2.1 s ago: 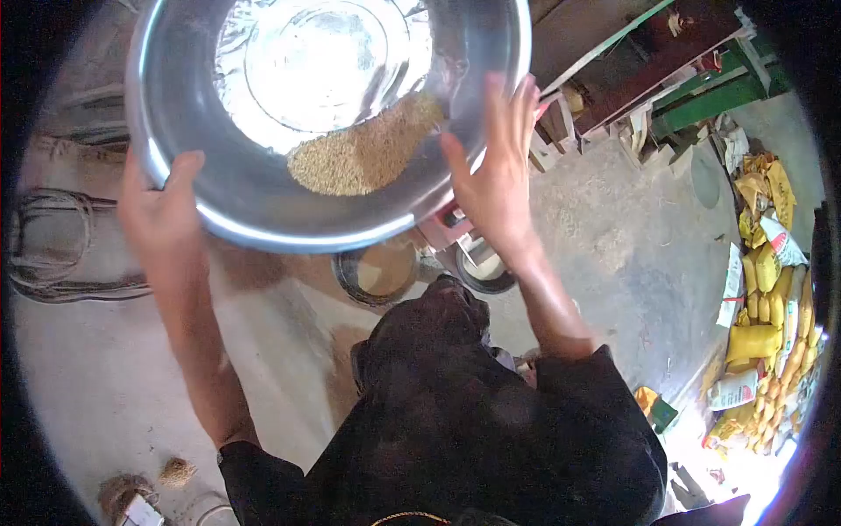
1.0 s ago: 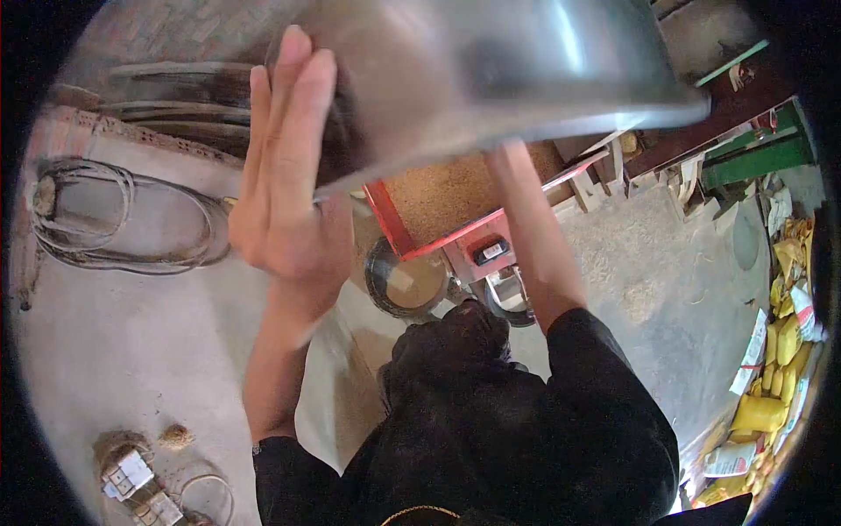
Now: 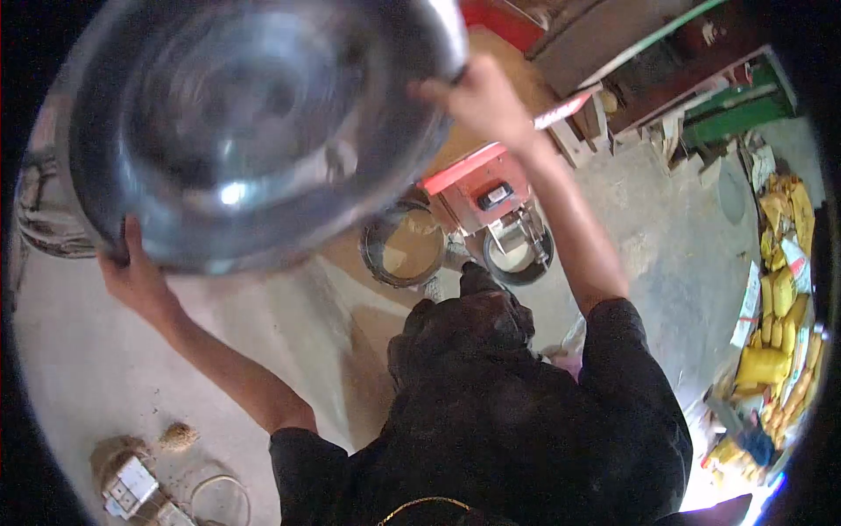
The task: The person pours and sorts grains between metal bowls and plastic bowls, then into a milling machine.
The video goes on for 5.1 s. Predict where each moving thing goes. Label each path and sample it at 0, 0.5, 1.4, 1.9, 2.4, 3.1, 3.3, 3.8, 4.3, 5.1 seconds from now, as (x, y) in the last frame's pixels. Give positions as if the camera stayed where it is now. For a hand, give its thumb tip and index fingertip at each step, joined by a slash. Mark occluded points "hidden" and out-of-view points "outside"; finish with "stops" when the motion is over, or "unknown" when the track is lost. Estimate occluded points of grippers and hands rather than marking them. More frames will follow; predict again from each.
large stainless steel bowl: (260, 121) (385, 325) (537, 261) (531, 258) (540, 260) (520, 252) stops
black plastic basin: (518, 250) (518, 250) (518, 250) (560, 256) (563, 287) (559, 331) (552, 329) (554, 321) (604, 370) outside
left hand: (131, 214)/(121, 224) (306, 308)/(297, 303) (490, 284)/(489, 285) (488, 286)/(488, 284) (501, 279)/(498, 275) (483, 265)/(476, 266) (485, 269)/(478, 271) (602, 308)/(602, 288) (658, 390)/(662, 387) outside
right hand: (420, 91)/(426, 83) (434, 332)/(434, 332) (542, 285)/(543, 285) (527, 278)/(527, 280) (538, 312)/(535, 314) (529, 360)/(528, 359) (524, 357)/(524, 358) (546, 379)/(542, 375) (561, 431)/(562, 425) (538, 478)/(537, 477)

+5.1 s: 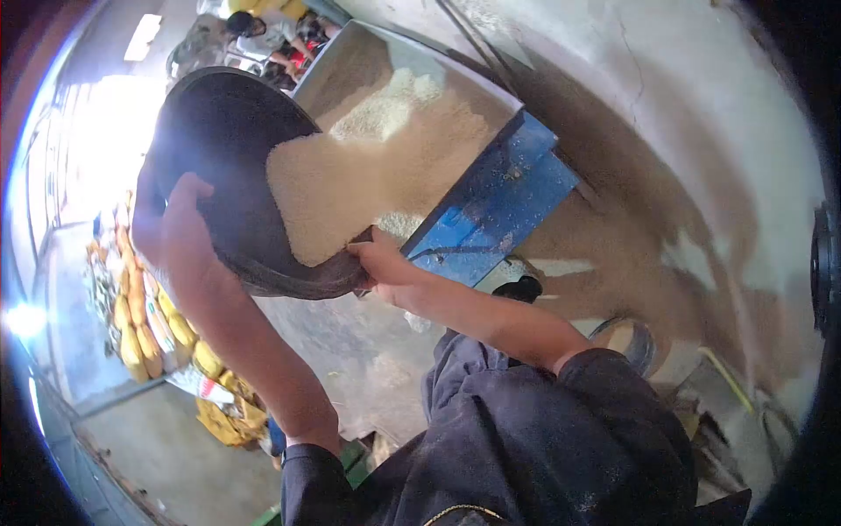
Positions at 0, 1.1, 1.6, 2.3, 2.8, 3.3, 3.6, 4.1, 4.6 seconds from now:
large stainless steel bowl: (503, 367) (503, 367) (503, 367) (503, 367) (495, 340) (497, 291) (491, 273) (515, 307) (519, 418)
black plastic basin: (256, 187) (271, 357) (539, 409) (499, 372) (506, 374) (513, 368) stops
left hand: (198, 184)/(173, 149) (201, 394)/(130, 360) (515, 454)/(551, 445) (518, 352)/(520, 341) (489, 329)/(486, 323) (460, 290)/(460, 285) (445, 279)/(448, 274) (457, 311)/(460, 305) (432, 389)/(440, 379)
right hand: (347, 249)/(349, 227) (316, 309)/(365, 260) (479, 397)/(504, 388) (468, 388)/(470, 384) (475, 387)/(479, 385) (484, 376)/(488, 374) (486, 375)/(483, 372) (488, 382)/(492, 377) (449, 459)/(467, 456)

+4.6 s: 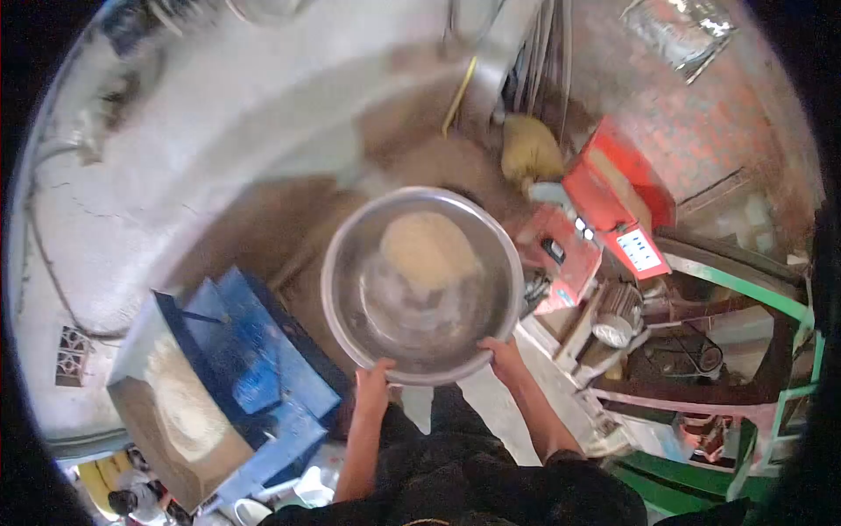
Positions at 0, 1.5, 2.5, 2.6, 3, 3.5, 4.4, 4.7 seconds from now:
large stainless steel bowl: (422, 285) (110, 360) (431, 345) (440, 344) (481, 342) (471, 331) stops
black plastic basin: (471, 325) (471, 325) (471, 325) (471, 325) (448, 327) (444, 326) (367, 331) (391, 323)
left hand: (387, 361)/(385, 357) (180, 391)/(168, 377) (418, 357)/(413, 357) (431, 355)/(423, 354) (442, 329)/(424, 329) (427, 330)/(423, 332) (365, 358)/(366, 361) (378, 350)/(379, 353)
right hand: (481, 344)/(481, 328) (92, 447)/(61, 401) (463, 373)/(462, 373) (465, 371)/(464, 371) (489, 373)/(489, 371) (479, 360)/(477, 359) (474, 351)/(472, 355) (459, 323)/(451, 325)

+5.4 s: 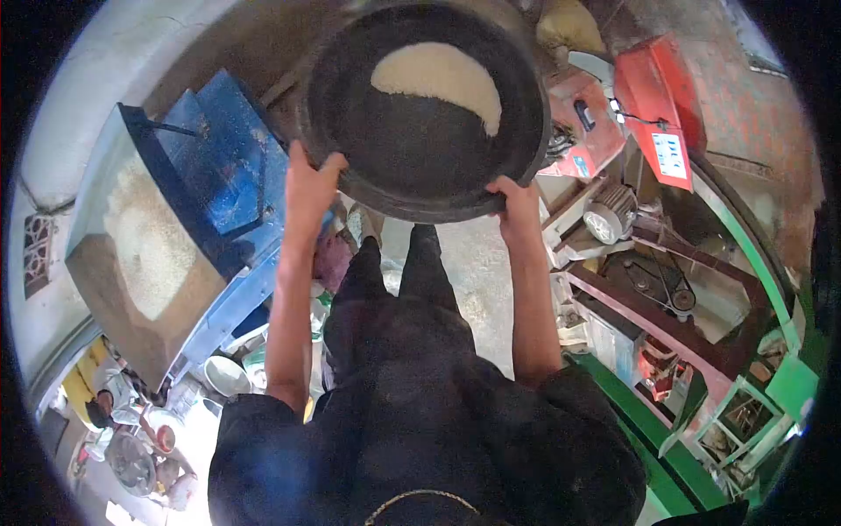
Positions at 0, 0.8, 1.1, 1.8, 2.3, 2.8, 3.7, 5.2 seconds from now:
large stainless steel bowl: (468, 172) (468, 172) (468, 172) (468, 172) (468, 172) (468, 172) (461, 176) (404, 137)
black plastic basin: (423, 112) (132, 280) (53, 278) (196, 130) (336, 71) (444, 178) (487, 175) (470, 180)
left hand: (335, 153)/(319, 145) (174, 242)/(168, 214) (165, 232)/(157, 208) (145, 167)/(139, 147) (263, 161)/(223, 148) (416, 181)/(395, 179) (438, 176)/(429, 179) (392, 184)/(388, 185)

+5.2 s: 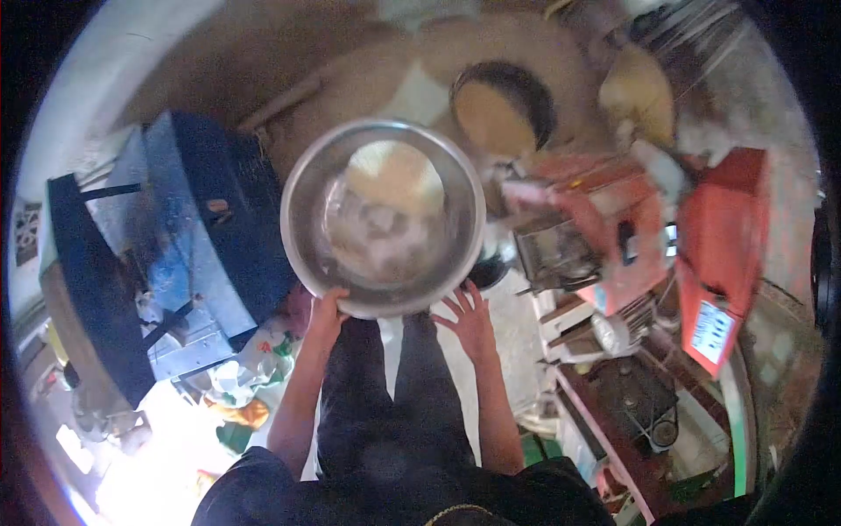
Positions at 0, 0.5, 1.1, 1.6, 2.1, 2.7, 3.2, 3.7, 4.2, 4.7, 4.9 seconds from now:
large stainless steel bowl: (384, 217) (385, 180) (36, 294) hidden hidden (374, 229) (436, 87) (505, 19) (719, 74) (759, 233) (758, 258)
left hand: (342, 289)/(340, 285) (236, 360)/(235, 336) (84, 347)/(85, 318) (66, 328)/(62, 300) (68, 354)/(76, 324) (286, 345)/(296, 318) (371, 152)/(386, 156) (454, 33)/(451, 43) (713, 35)/(702, 34) (790, 185)/(779, 178) (794, 210)/(783, 204)
right hand: (482, 302)/(466, 282) (488, 435)/(547, 356) unknown

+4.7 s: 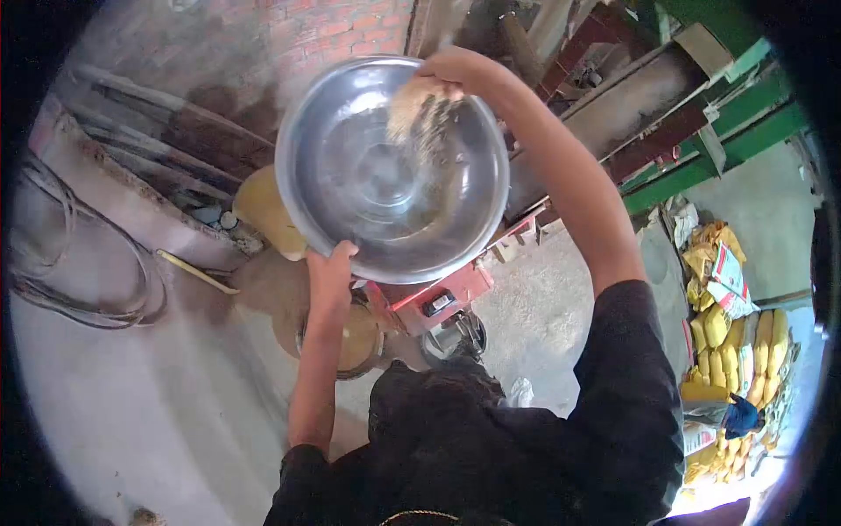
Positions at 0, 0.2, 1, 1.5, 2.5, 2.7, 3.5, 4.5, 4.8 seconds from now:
large stainless steel bowl: (392, 170) (420, 171) (315, 188) (292, 194) (419, 192) (399, 177) (515, 96) (298, 418) (406, 441)
left hand: (350, 247)/(344, 238) (374, 243)/(369, 233) (284, 286)/(274, 276) (273, 290)/(268, 284) (376, 268)/(374, 260) (350, 263)/(345, 254) (360, 141)/(371, 71) (332, 432)/(332, 430) (437, 449)/(437, 450)
right hand: (419, 71)/(422, 85) (412, 78)/(418, 92) (447, 166)/(455, 158) (405, 220)/(410, 226) (410, 119)/(425, 139) (441, 115)/(440, 117) (505, 115)/(480, 106) (463, 231)/(470, 239) (457, 237)/(465, 240)

